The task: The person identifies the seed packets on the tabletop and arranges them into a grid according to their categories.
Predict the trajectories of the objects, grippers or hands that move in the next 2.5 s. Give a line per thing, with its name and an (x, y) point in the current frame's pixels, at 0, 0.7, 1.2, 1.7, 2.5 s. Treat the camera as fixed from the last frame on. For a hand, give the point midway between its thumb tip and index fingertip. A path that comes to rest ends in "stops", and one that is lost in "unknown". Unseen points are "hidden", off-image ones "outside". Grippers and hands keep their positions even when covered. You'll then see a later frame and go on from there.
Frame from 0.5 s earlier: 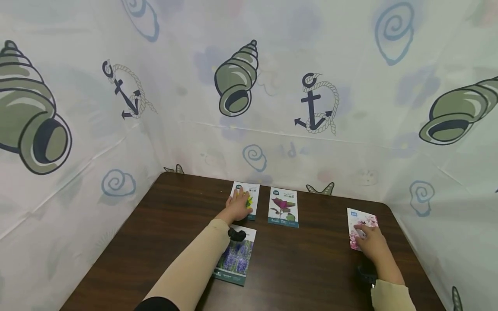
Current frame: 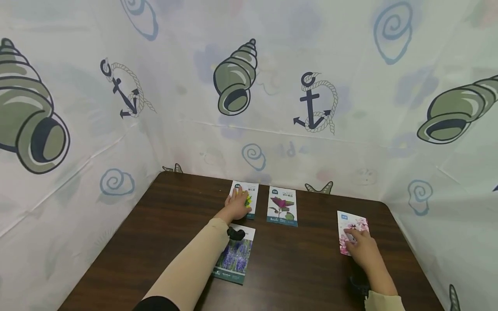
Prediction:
pink flower seed packet: (354, 234) (335, 244) (321, 251) (311, 258) (277, 263)
right hand: (338, 236) (318, 246) (305, 254) (293, 262) (269, 277)

